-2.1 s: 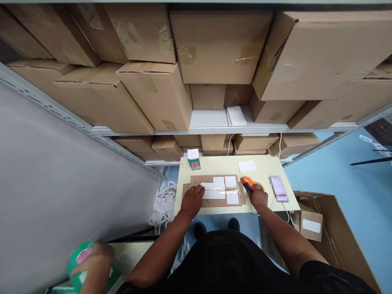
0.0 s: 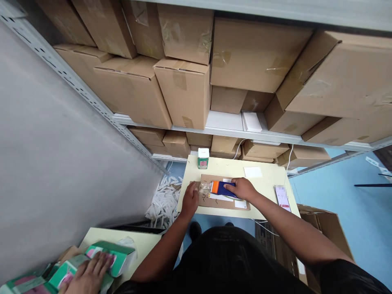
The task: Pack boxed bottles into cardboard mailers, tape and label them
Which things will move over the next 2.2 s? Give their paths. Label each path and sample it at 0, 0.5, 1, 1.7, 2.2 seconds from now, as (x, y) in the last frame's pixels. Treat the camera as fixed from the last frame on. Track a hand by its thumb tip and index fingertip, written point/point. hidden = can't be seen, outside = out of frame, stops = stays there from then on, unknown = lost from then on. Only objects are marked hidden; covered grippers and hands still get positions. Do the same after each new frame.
orange and blue tape dispenser: (224, 189) (224, 188) (245, 189) (260, 195) (259, 194)
left hand: (198, 188)/(198, 182) (216, 206)/(209, 184) stops
right hand: (224, 185)/(232, 189) (224, 184)/(231, 188) (245, 185)/(253, 191) (257, 190)/(264, 194) (261, 190)/(263, 197)

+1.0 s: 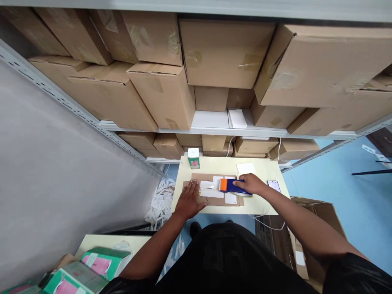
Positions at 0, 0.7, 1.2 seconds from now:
orange and blue tape dispenser: (233, 186) (251, 191) (250, 190)
right hand: (233, 182)/(241, 187) (247, 186)/(255, 190) (252, 186)/(255, 192)

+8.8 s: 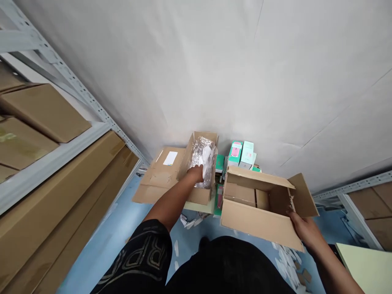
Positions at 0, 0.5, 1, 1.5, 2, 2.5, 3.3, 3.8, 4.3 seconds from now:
brown cardboard mailer box: (262, 204) (253, 206) (249, 203) (248, 206) (260, 215) (332, 258) outside outside outside
white padding sheet: (206, 155) (203, 155) (194, 152) (247, 197) (251, 205) (310, 231) outside outside outside
left hand: (204, 182)/(203, 167) (201, 170)/(201, 171) (198, 166)/(199, 169) (236, 204)/(238, 206) (246, 208)/(254, 199) (313, 226)/(307, 220) outside outside outside
right hand: (288, 211)/(285, 214) (276, 210)/(276, 218) (273, 207)/(274, 218) (273, 211)/(272, 213) (290, 230)/(285, 234) outside outside unknown

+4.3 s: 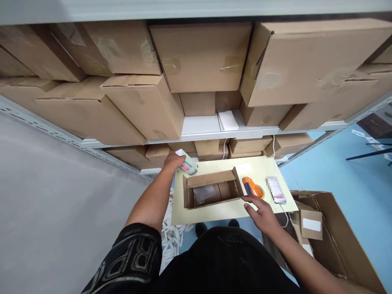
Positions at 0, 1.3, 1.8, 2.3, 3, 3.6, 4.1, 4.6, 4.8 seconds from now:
brown cardboard mailer box: (213, 190) (212, 194) (218, 200) (217, 206) outside outside outside outside outside
green and white bottle carton: (187, 163) (212, 194) (215, 198) (212, 205) outside outside outside outside outside
white padding sheet: (205, 194) hidden (202, 194) (200, 203) outside outside outside hidden hidden
left hand: (184, 158)/(177, 156) (196, 200)/(196, 200) (192, 208)/(190, 201) (189, 228)/(193, 228) outside unknown
right hand: (245, 205)/(242, 200) (226, 192)/(227, 188) (239, 199)/(244, 206) unknown

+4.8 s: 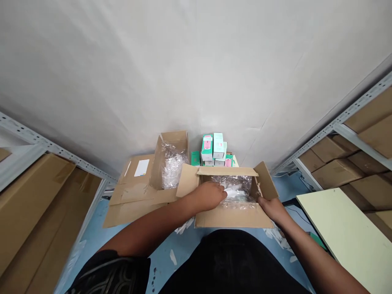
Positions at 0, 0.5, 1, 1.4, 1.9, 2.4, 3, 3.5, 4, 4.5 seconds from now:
brown cardboard mailer box: (228, 196) (247, 202) (316, 215) (378, 243) outside outside outside outside outside outside
green and white bottle carton: (236, 198) (255, 201) (322, 212) outside outside outside outside stops
clear plastic wrap: (233, 189) (259, 193) (327, 206) outside outside outside outside stops
left hand: (220, 199)/(223, 202) (241, 204)/(244, 189) (287, 192)/(281, 191) (332, 211)/(326, 214) (357, 212)/(347, 213) (375, 211)/(378, 215) (378, 208)/(386, 202) (365, 198)/(374, 196) (364, 197)/(375, 197) outside/(391, 214)
right hand: (259, 197)/(255, 195) (279, 211)/(275, 206) (345, 243)/(337, 237) outside outside outside outside outside outside outside

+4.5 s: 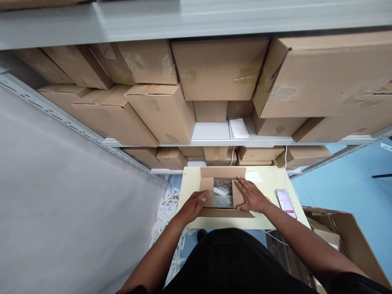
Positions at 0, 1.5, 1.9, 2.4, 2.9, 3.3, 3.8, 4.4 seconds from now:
brown cardboard mailer box: (223, 193) (224, 195) (222, 195) (218, 201) (218, 201) (218, 201) (223, 198) (224, 197)
orange and blue tape dispenser: hidden (259, 196) (255, 185) (214, 188) (214, 188) (218, 190) (221, 189) (221, 189)
left hand: (205, 199)/(208, 191) (208, 197)/(213, 191) (208, 199)/(213, 190) (196, 183)/(204, 189) (199, 187)/(201, 191) (193, 188)/(196, 191) (201, 188)/(201, 189) (214, 204)/(208, 186)
right hand: (238, 207)/(235, 181) (259, 204)/(261, 207) (263, 189)/(264, 196) (215, 184)/(226, 191) (215, 185)/(226, 192) (217, 184)/(228, 192) (219, 184)/(227, 192) (217, 183)/(225, 187)

